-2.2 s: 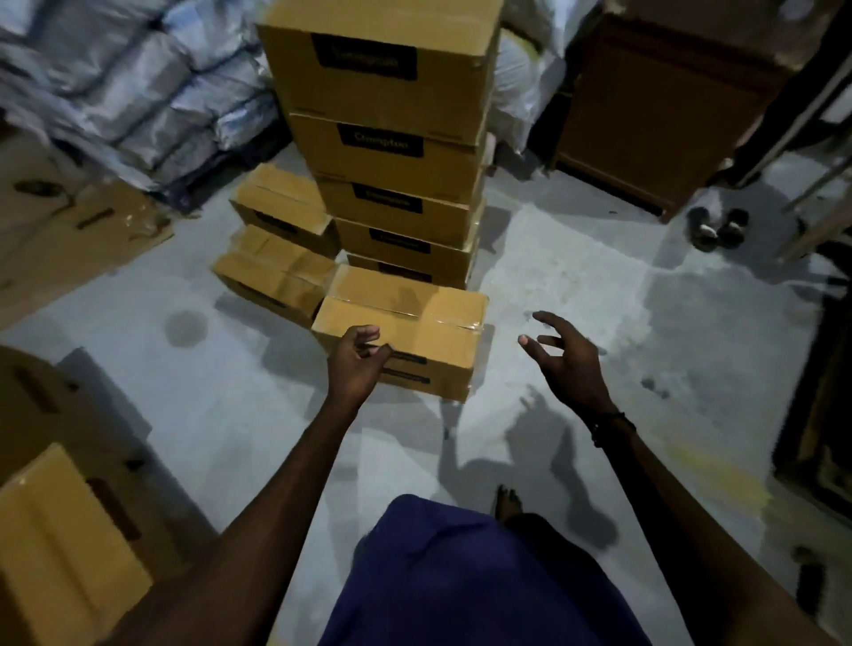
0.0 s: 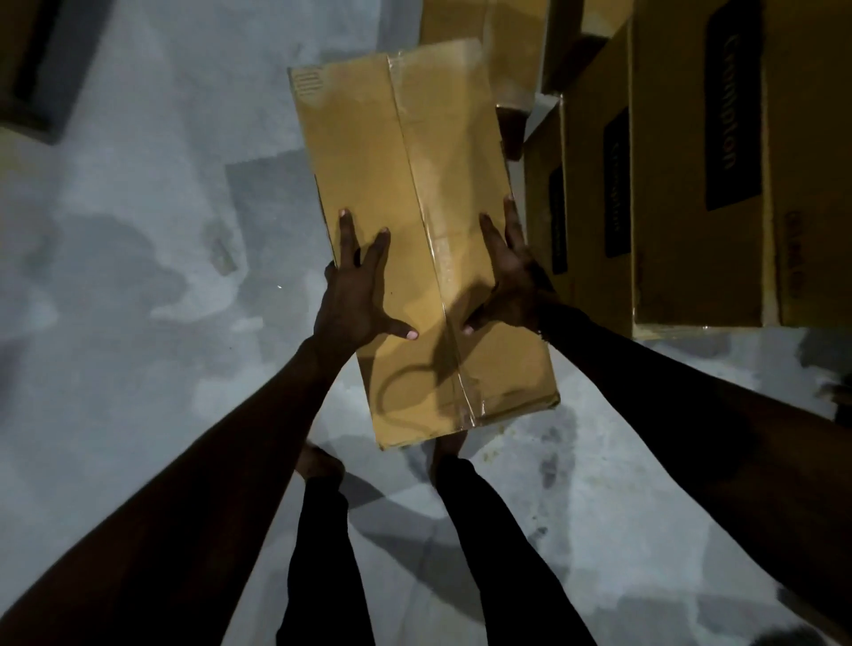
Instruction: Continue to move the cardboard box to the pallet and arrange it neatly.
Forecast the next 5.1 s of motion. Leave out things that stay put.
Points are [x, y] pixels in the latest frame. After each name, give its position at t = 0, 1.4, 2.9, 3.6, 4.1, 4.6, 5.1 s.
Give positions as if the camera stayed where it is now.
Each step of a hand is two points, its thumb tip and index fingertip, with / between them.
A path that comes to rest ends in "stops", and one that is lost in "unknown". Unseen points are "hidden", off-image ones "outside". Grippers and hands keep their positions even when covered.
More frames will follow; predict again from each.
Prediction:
taped brown Crompton cardboard box: [426, 246] hidden hidden outside outside outside outside

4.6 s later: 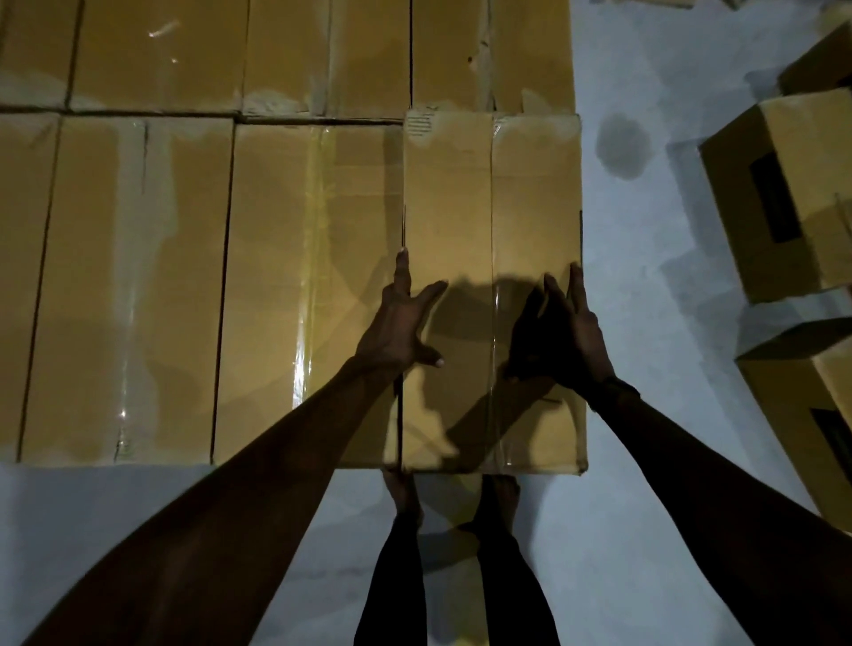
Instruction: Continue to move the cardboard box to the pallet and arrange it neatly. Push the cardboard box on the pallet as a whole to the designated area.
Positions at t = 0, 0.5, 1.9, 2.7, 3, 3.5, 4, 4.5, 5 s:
taped brown Crompton cardboard box: [494, 290] [491, 292] [488, 290] [489, 290] [489, 295] [485, 305] stops
left hand: [444, 366]/[441, 278] [438, 358]/[435, 278] [399, 472]/[402, 416] [397, 468]/[402, 415] [403, 493]/[410, 433] outside/[537, 587] outside/[842, 525] outside [831, 140]/[793, 116]
right hand: [538, 338]/[554, 275] [528, 347]/[540, 278] [519, 473]/[525, 422] [536, 471]/[524, 430] [536, 475]/[527, 423] outside outside outside outside

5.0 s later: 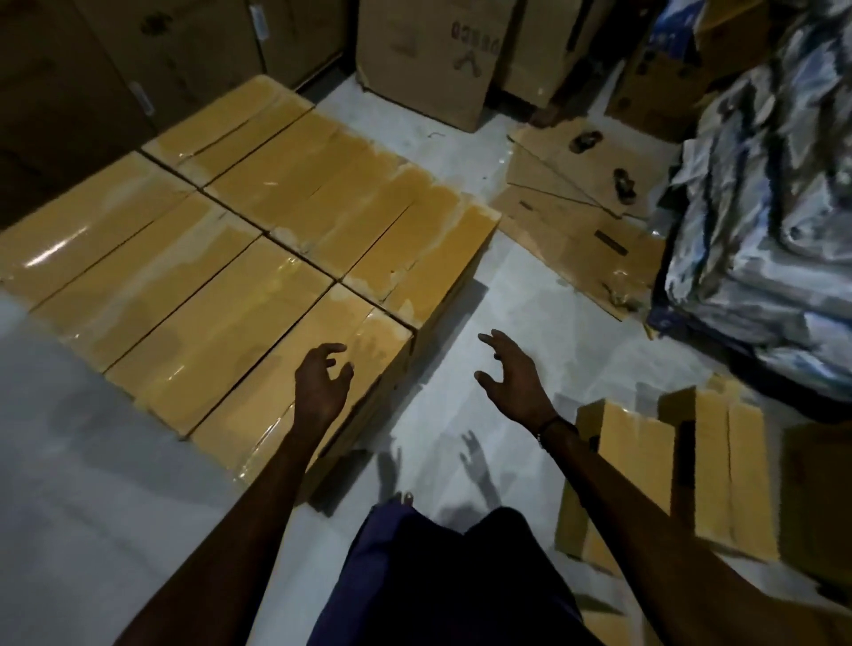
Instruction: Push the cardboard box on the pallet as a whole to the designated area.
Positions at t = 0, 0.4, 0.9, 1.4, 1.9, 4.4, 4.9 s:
left hand: [350, 366]/[345, 351] [392, 373]/[376, 360] [415, 386]/[387, 371] [391, 392]/[367, 369] [388, 387]/[366, 368] unknown
right hand: [477, 375]/[481, 339] [496, 332]/[482, 304] [484, 320]/[463, 297] [423, 331]/[409, 315] [419, 330]/[407, 316] unknown

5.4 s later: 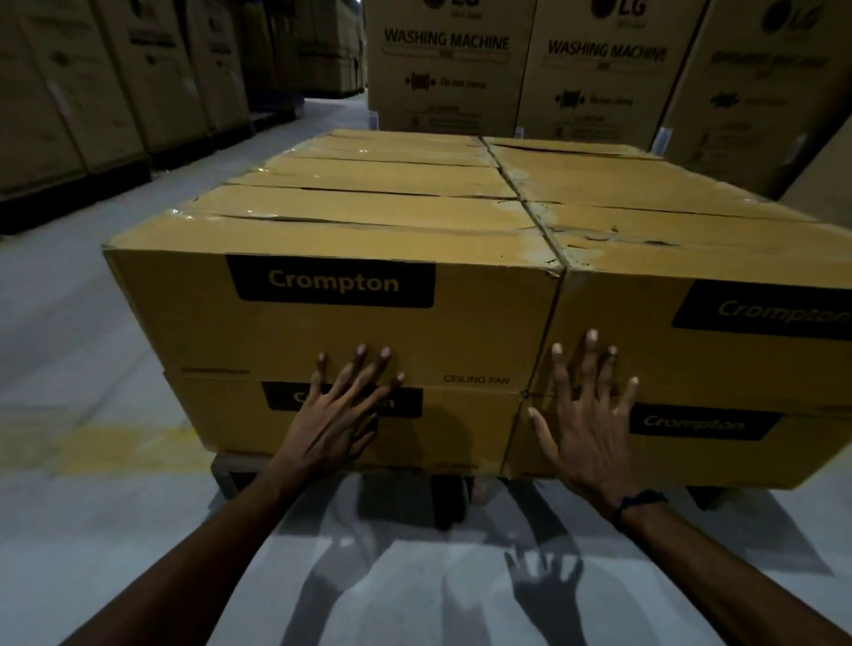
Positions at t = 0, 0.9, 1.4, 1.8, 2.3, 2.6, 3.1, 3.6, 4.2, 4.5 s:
left hand: [375, 425]/[394, 370] [413, 310]/[406, 253] [423, 295]/[410, 256] [383, 271]/[376, 227] [381, 271]/[380, 231] [381, 272]/[380, 231] [370, 179]/[362, 175] outside unknown
right hand: [531, 407]/[568, 347] [563, 300]/[572, 254] [573, 316]/[569, 248] [582, 279]/[550, 236] [574, 289]/[549, 254] [575, 290]/[551, 255] [620, 251]/[555, 199] outside unknown

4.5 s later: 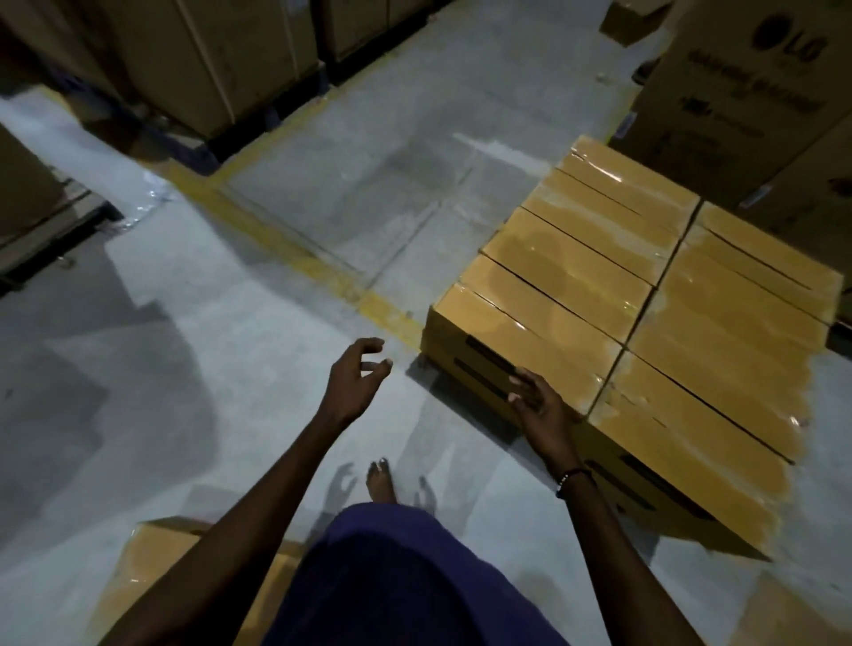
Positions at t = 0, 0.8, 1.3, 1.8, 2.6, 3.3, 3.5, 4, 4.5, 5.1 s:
left hand: [387, 361]/[383, 346] [337, 217]/[335, 211] [350, 123]/[352, 117] [376, 53]/[381, 49] [454, 2]/outside [523, 89]/[528, 95] [524, 140]/[535, 145] [527, 196]/[536, 197] [528, 205]/[536, 199] [523, 212]/[536, 201]
right hand: [512, 400]/[516, 373] [441, 256]/[443, 235] [440, 174]/[449, 164] [439, 126]/[453, 121] [462, 82]/[476, 80] [507, 118]/[522, 125] [513, 152]/[527, 152] [522, 208]/[534, 197] [527, 204]/[534, 200] [529, 205]/[535, 201]

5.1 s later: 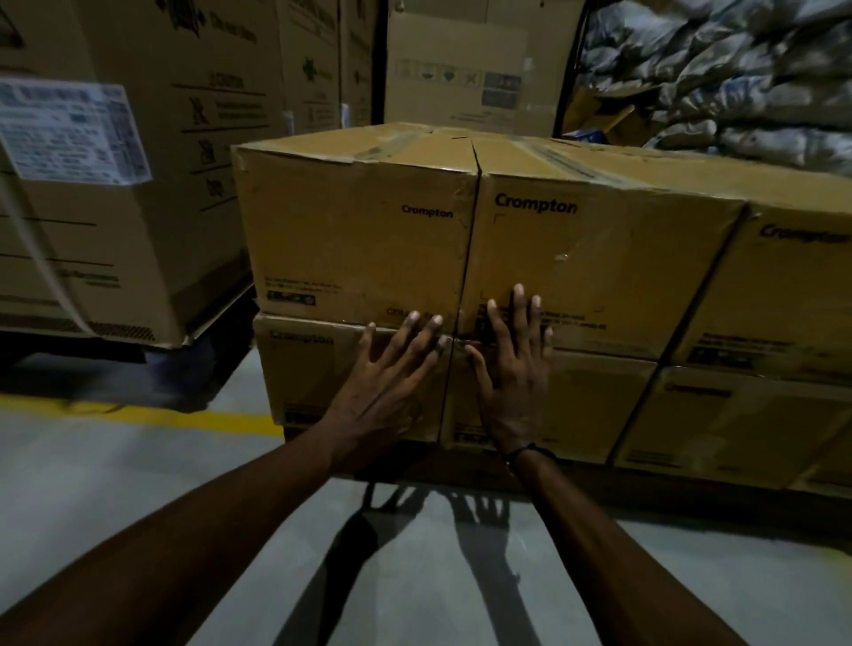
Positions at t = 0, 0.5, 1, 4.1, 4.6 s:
left hand: [420, 411]/[440, 334] [491, 396]/[507, 342] [604, 381]/[648, 336] [761, 271]/[801, 182] [714, 223]/[716, 175]
right hand: [474, 341]/[501, 299] [626, 353]/[633, 283] [687, 418]/[691, 353] [848, 266]/outside [744, 213]/[730, 192]

